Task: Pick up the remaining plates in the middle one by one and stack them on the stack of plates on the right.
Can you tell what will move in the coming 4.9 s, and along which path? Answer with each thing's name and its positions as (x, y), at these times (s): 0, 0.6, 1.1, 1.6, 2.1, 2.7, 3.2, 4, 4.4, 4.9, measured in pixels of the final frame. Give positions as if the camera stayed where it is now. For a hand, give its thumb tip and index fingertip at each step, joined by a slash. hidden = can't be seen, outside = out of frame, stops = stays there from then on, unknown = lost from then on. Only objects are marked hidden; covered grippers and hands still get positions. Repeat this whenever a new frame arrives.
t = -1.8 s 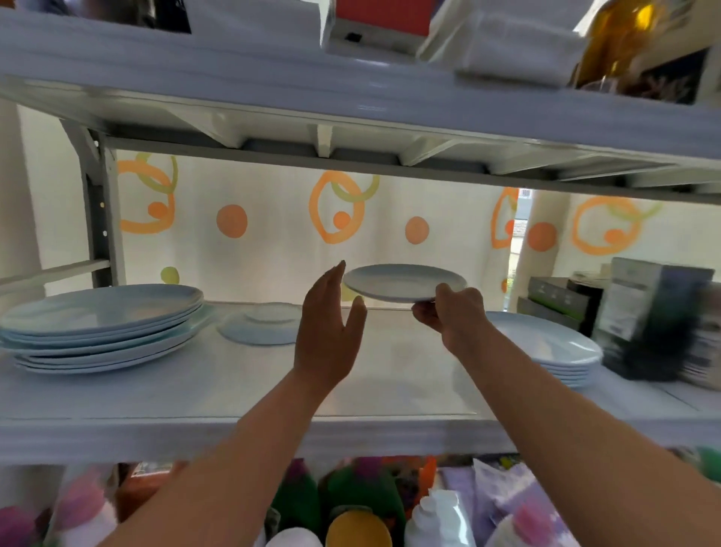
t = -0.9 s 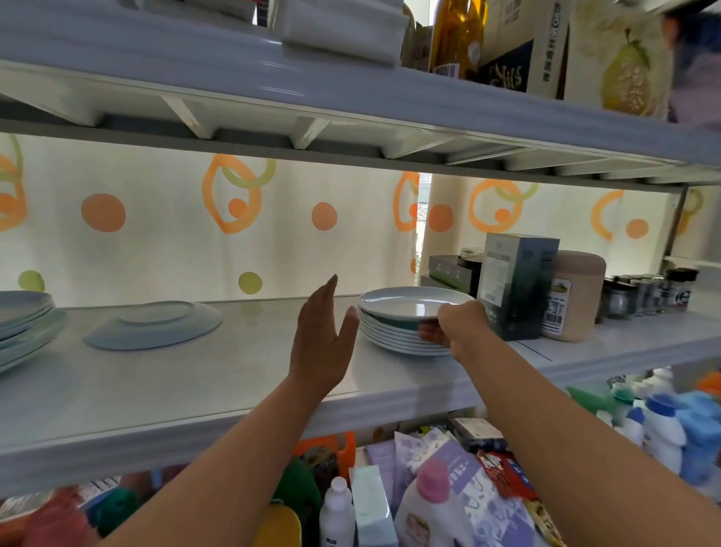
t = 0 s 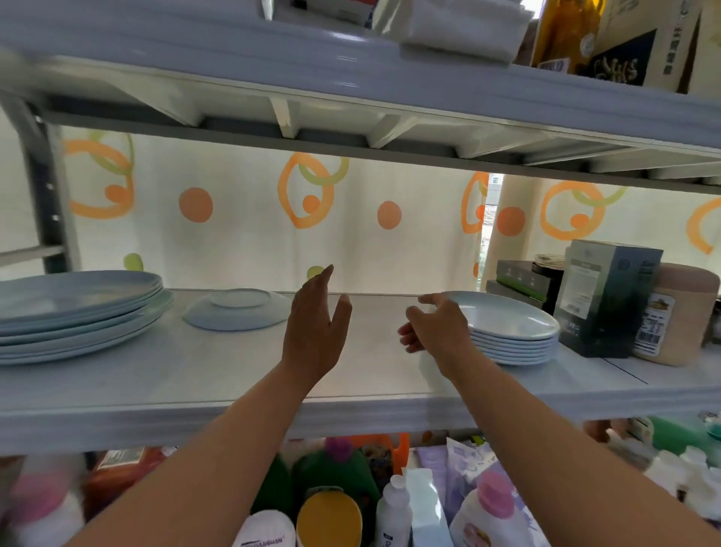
small pale blue plate: (239, 309) (239, 309) (247, 302) (289, 319) (296, 322) (302, 296) (406, 268) (488, 304) stops
left hand: (344, 294)/(330, 263) (226, 286)/(214, 263) (227, 289)/(218, 265) (224, 291)/(214, 269) (225, 292)/(219, 274) (233, 287)/(229, 268) (347, 268)/(337, 243) (428, 287)/(419, 261) (438, 294)/(427, 267) (445, 302)/(435, 275)
right hand: (411, 311)/(417, 298) (240, 322)/(252, 294) (226, 327)/(237, 313) (248, 313)/(244, 294) (243, 319)/(249, 319) (313, 320)/(303, 305) (465, 255)/(471, 236) (551, 302)/(565, 303) (555, 311)/(569, 313) (528, 295)/(527, 290)

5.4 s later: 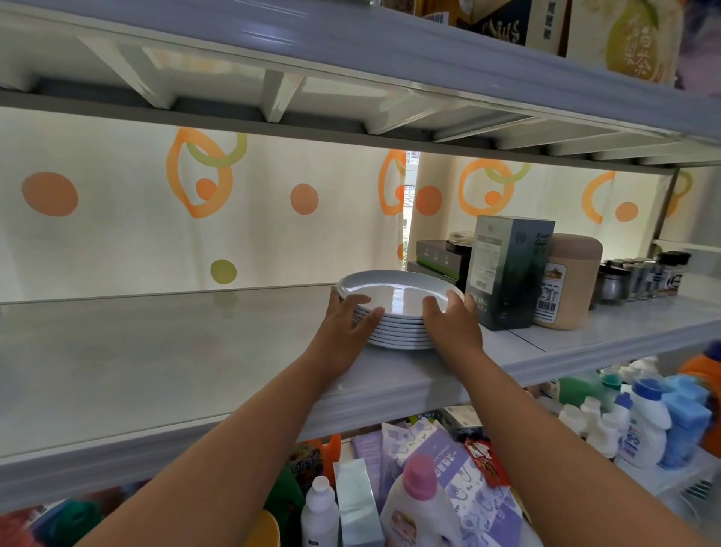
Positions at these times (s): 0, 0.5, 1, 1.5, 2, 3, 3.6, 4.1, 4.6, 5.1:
small pale blue plate: (399, 292) (365, 292) (365, 292) (367, 292) (366, 291) (367, 289) (361, 287) stops
stack of small pale blue plates: (398, 311) (368, 310) (369, 309) (367, 308) (368, 307) (368, 305) (361, 304) (357, 303) (360, 304) (363, 299)
left hand: (380, 309)/(371, 297) (364, 304)/(348, 290) (374, 318)/(369, 311) (376, 341)/(343, 287) (362, 313)/(337, 287) (363, 318)/(326, 281) (358, 332)/(322, 281) (356, 329)/(316, 279) (358, 330)/(316, 279) (327, 320)/(290, 280)
right hand: (427, 294)/(446, 288) (394, 298)/(410, 279) (399, 314)/(391, 301) (386, 329)/(400, 291) (392, 312)/(412, 284) (392, 318)/(422, 287) (382, 332)/(419, 285) (381, 329)/(415, 282) (381, 328)/(415, 286) (391, 323)/(409, 282)

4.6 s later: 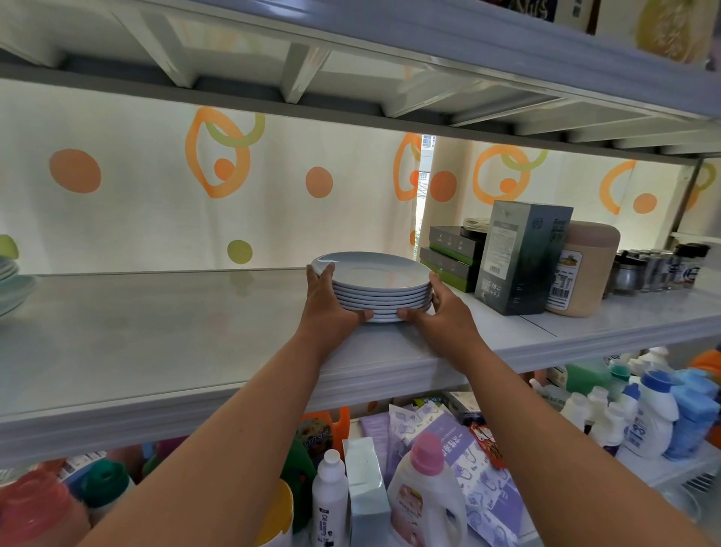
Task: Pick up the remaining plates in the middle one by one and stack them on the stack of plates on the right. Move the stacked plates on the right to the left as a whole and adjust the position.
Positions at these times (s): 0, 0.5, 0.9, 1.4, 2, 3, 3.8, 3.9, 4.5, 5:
stack of large pale blue plates: (13, 289) (13, 289) (13, 289) (13, 289) outside outside outside outside outside outside
left hand: (373, 309)/(333, 259) (344, 298)/(308, 258) (121, 291)/(112, 255) outside outside outside outside outside outside outside
right hand: (396, 308)/(430, 268) (406, 303)/(425, 264) (202, 291)/(216, 263) outside outside outside outside outside outside outside

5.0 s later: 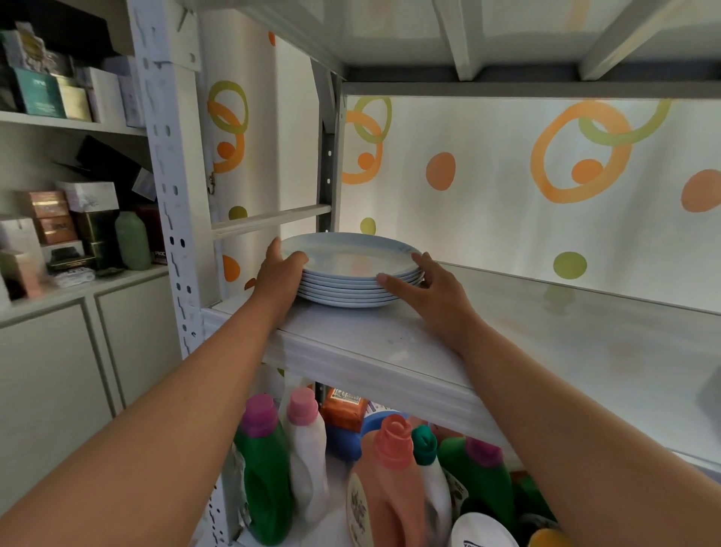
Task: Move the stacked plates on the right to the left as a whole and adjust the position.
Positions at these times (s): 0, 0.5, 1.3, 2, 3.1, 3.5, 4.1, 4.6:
stack of large pale blue plates: (349, 270) (352, 270) (374, 274) (504, 297) (526, 301) stops
left hand: (303, 252)/(281, 233) (291, 248)/(293, 252) (306, 258)/(316, 259) (425, 277)/(430, 282) outside outside (717, 311)/(718, 309) (686, 307)/(696, 305)
right hand: (380, 275)/(410, 252) (412, 255)/(407, 267) (442, 269)/(445, 295) (590, 298)/(596, 315) outside outside outside outside

